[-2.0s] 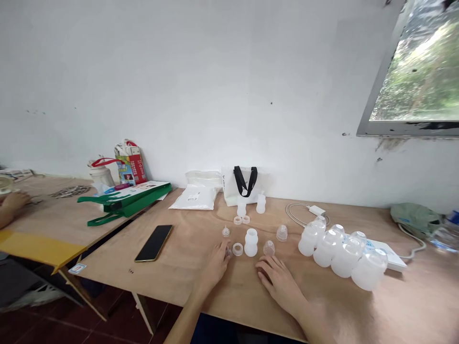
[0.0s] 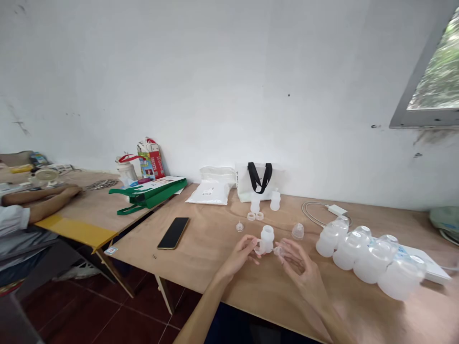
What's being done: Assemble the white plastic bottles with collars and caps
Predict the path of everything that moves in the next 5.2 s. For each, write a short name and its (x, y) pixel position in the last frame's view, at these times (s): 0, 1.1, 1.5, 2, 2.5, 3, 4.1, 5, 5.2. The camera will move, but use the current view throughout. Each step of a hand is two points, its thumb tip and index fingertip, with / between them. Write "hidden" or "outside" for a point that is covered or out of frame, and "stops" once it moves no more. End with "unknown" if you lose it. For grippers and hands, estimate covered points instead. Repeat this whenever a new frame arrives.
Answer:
clear silicone nipple: (279, 251) (273, 255) (267, 255) (268, 252) (267, 254) (267, 251) (275, 260) (276, 262) (269, 255)
white screw collar: (257, 247) (267, 252) (265, 252) (266, 249) (267, 252) (268, 249) (275, 258) (276, 260) (269, 256)
left hand: (258, 240)/(259, 244) (269, 246)/(274, 254) (268, 245)/(268, 254) (271, 250)/(273, 253) (273, 253)/(274, 253) (273, 253)/(272, 250) (275, 263)/(280, 265) (274, 265)/(279, 264) (268, 258)/(272, 257)
right hand: (280, 259)/(278, 244) (274, 260)/(272, 252) (272, 262)/(264, 252) (272, 266)/(263, 252) (275, 269)/(263, 256) (276, 263)/(266, 254) (274, 256)/(280, 265) (274, 257)/(279, 265) (270, 257)/(272, 261)

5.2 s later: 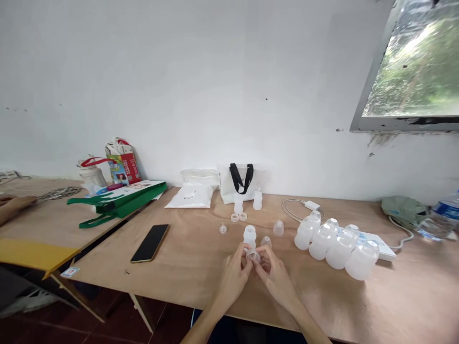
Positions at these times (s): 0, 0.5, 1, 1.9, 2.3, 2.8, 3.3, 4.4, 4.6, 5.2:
white plastic bottle: (250, 237) (250, 237) (250, 237) (250, 237) (250, 237) (250, 237) (250, 237) (253, 257) (254, 257) (249, 254)
clear silicone nipple: (252, 256) (256, 258) (257, 262) (256, 263) (256, 265) (262, 258) (276, 247) (273, 250) (271, 247) (266, 244)
white screw collar: (252, 257) (256, 258) (257, 261) (256, 261) (256, 263) (262, 258) (276, 247) (272, 250) (270, 247) (263, 246)
left hand: (251, 259)/(255, 258) (254, 259)/(258, 261) (255, 262)/(258, 266) (255, 262)/(257, 265) (255, 261)/(257, 266) (249, 270)/(255, 254) (246, 256)/(244, 233) (261, 268)/(257, 253) (262, 269)/(259, 255) (258, 264)/(253, 250)
right hand: (253, 258)/(255, 261) (255, 257)/(259, 262) (255, 258)/(258, 266) (255, 261)/(256, 268) (255, 260)/(254, 265) (262, 254)/(259, 255) (277, 243)/(272, 243) (274, 248)/(265, 241) (268, 246)/(263, 240) (264, 250)/(260, 233)

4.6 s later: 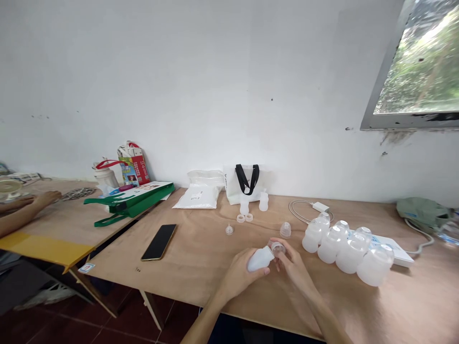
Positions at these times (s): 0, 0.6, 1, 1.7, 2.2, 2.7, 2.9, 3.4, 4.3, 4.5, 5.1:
white plastic bottle: (260, 258) (255, 255) (256, 266) (255, 279) (253, 268) (256, 266) (256, 265) (257, 263) (252, 256) stops
clear silicone nipple: (278, 248) (272, 245) (276, 265) (278, 269) (274, 266) (274, 265) (274, 259) (272, 255) (253, 243) (255, 242) (274, 253)
white screw collar: (277, 248) (269, 247) (272, 266) (273, 271) (267, 267) (269, 265) (268, 261) (267, 257) (253, 247) (254, 248) (267, 255)
clear dome cap: (273, 244) (273, 244) (273, 244) (273, 244) (273, 244) (273, 244) (273, 244) (273, 244) (271, 249) (274, 254) (276, 253)
left hand: (269, 270)/(266, 256) (265, 265)/(260, 251) (270, 277)/(265, 271) (268, 276)/(258, 271) (266, 284)/(255, 268) (265, 279)/(257, 263) (271, 281)/(261, 266) (268, 275)/(259, 263) (261, 270)/(258, 253) (263, 269)/(260, 255) (265, 272)/(260, 254)
right hand: (275, 247)/(269, 241) (270, 251)/(267, 234) (268, 275)/(263, 261) (266, 275)/(263, 265) (270, 267)/(263, 257) (267, 250)/(265, 268) (266, 261)/(262, 256) (265, 258)/(261, 253) (273, 260)/(268, 245) (273, 255)/(272, 252) (276, 258)/(271, 248)

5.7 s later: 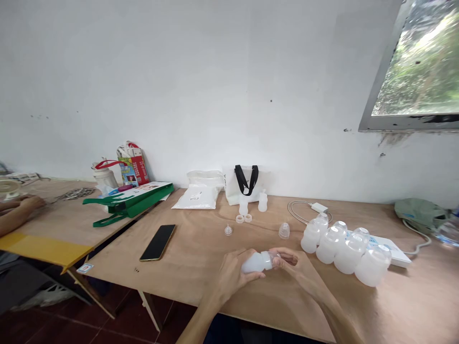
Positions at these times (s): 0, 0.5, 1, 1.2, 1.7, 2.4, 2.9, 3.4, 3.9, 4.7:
white plastic bottle: (255, 263) (282, 271) (341, 270) (339, 267) (339, 262) stops
clear silicone nipple: (275, 259) (293, 252) (350, 253) (349, 249) (348, 244) stops
white screw collar: (267, 260) (288, 260) (347, 259) (346, 255) (346, 251) stops
clear dome cap: (274, 259) (293, 252) (350, 252) (349, 248) (348, 244) stops
left hand: (268, 275)/(259, 266) (274, 301)/(274, 276) (270, 284)/(272, 270) (270, 283)/(273, 269) (270, 283)/(273, 269) (254, 265)/(256, 255) stops
right hand: (273, 258)/(268, 256) (286, 253)/(287, 252) (337, 252)/(343, 250) (338, 249)/(342, 245) (339, 245)/(346, 235) (264, 271)/(258, 258) stops

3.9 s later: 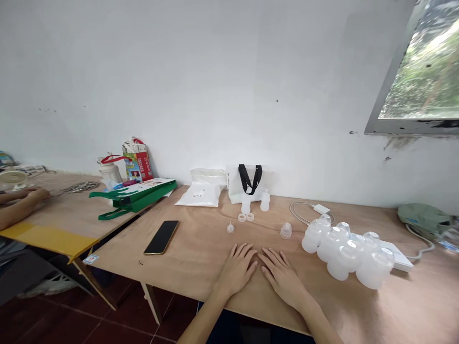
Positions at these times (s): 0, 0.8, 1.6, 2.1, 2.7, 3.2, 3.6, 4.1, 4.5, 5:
white screw collar: (242, 218) (242, 218) (242, 218) (242, 218) (242, 218) (242, 218) (242, 218) (245, 228) (242, 237) (241, 242)
white screw collar: (250, 217) (250, 217) (250, 217) (250, 217) (250, 217) (250, 217) (251, 217) (251, 223) (249, 234) (246, 235)
left hand: (256, 262)/(258, 253) (256, 262)/(258, 253) (256, 262)/(259, 253) (256, 263)/(258, 254) (239, 260)/(240, 246) (240, 243)/(237, 225) (240, 236)/(236, 220) (244, 245)/(241, 227) (243, 252)/(237, 236) (241, 251)/(241, 238)
right hand: (263, 268)/(257, 255) (263, 268)/(257, 254) (263, 268)/(257, 255) (263, 268)/(257, 255) (263, 268)/(257, 256) (254, 254)/(256, 241) (244, 228)/(244, 216) (246, 234)/(245, 229) (252, 253)/(245, 236) (248, 252)/(240, 241)

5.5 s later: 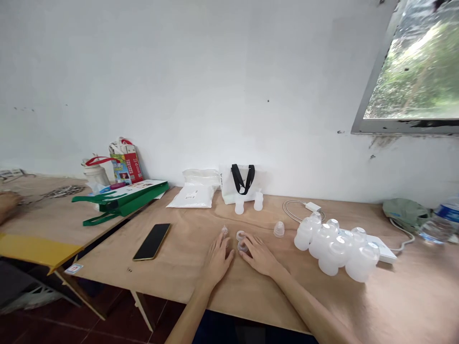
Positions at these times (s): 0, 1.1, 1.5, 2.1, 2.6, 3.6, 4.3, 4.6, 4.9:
clear silicone nipple: (224, 231) (225, 243) (225, 243) (225, 243) (225, 243) (225, 243) (225, 243) (225, 243) hidden
clear dome cap: (279, 231) (261, 233) (254, 239) (254, 239) (254, 239) hidden hidden hidden hidden
clear dome cap: (279, 228) (264, 229) (265, 228) (263, 233) (259, 236) stops
left hand: (232, 250)/(232, 240) (250, 266)/(254, 255) (252, 266)/(256, 260) (252, 266)/(256, 259) (251, 266)/(255, 260) (252, 266)/(257, 258) (252, 266)/(256, 259) (252, 266)/(256, 259) (244, 252)/(250, 249)
right hand: (242, 252)/(240, 248) (260, 233)/(262, 222) (262, 230)/(264, 220) (262, 237)/(260, 225) (259, 244)/(254, 224) (259, 246)/(251, 235) (258, 242)/(251, 234) (258, 242)/(252, 233) (260, 242)/(254, 230)

